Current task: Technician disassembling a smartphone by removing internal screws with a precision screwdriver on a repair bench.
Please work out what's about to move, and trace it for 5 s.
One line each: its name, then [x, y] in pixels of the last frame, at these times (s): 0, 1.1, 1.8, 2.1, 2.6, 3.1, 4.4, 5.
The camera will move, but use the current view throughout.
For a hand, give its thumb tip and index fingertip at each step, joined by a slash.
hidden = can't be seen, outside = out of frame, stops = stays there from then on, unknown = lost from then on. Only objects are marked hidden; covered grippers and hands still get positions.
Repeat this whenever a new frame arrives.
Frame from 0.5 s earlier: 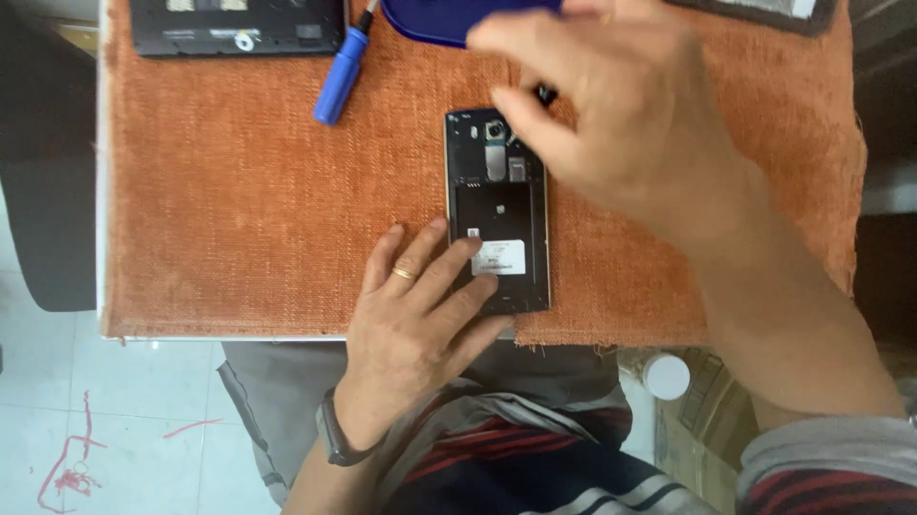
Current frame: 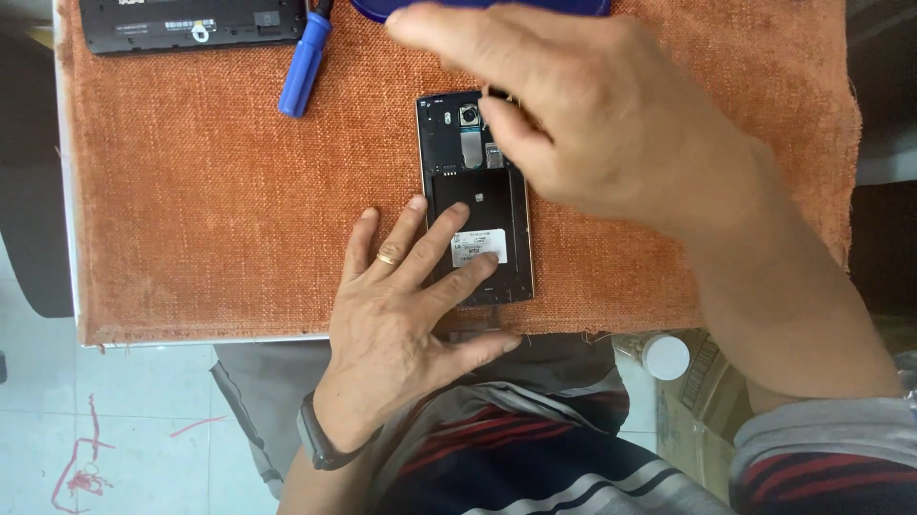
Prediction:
black and yellow precision screwdriver: hidden hidden hidden hidden [518, 69] [490, 71] hidden hidden
left hand: [521, 340]/[491, 261] [506, 307]/[489, 272] [503, 307]/[485, 269] [505, 306]/[486, 267] [503, 309]/[483, 267] [501, 310]/[479, 271] stops
right hand: [501, 70]/[407, 14] [496, 62]/[427, 22] [502, 81]/[413, 36] [497, 66]/[412, 31] [464, 53]/[458, 11] [482, 59]/[433, 46] [488, 74]/[428, 57] [494, 71]/[421, 26]

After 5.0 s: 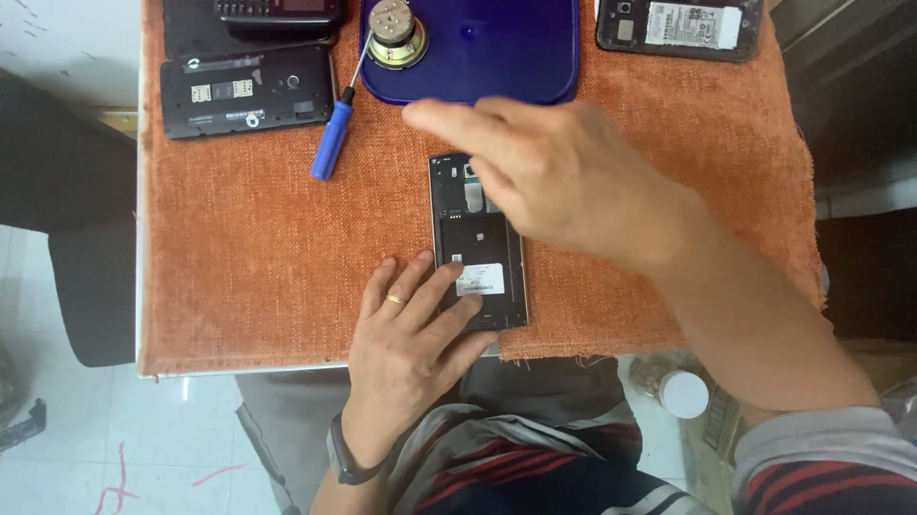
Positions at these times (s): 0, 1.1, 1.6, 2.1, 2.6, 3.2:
black and yellow precision screwdriver: hidden [498, 137] [522, 104] [512, 119] [502, 133] [502, 132]
right hand: [476, 137]/[419, 110] [476, 115]/[433, 86] [469, 135]/[429, 105] [486, 131]/[427, 102] [472, 120]/[438, 89] [475, 122]/[442, 85]

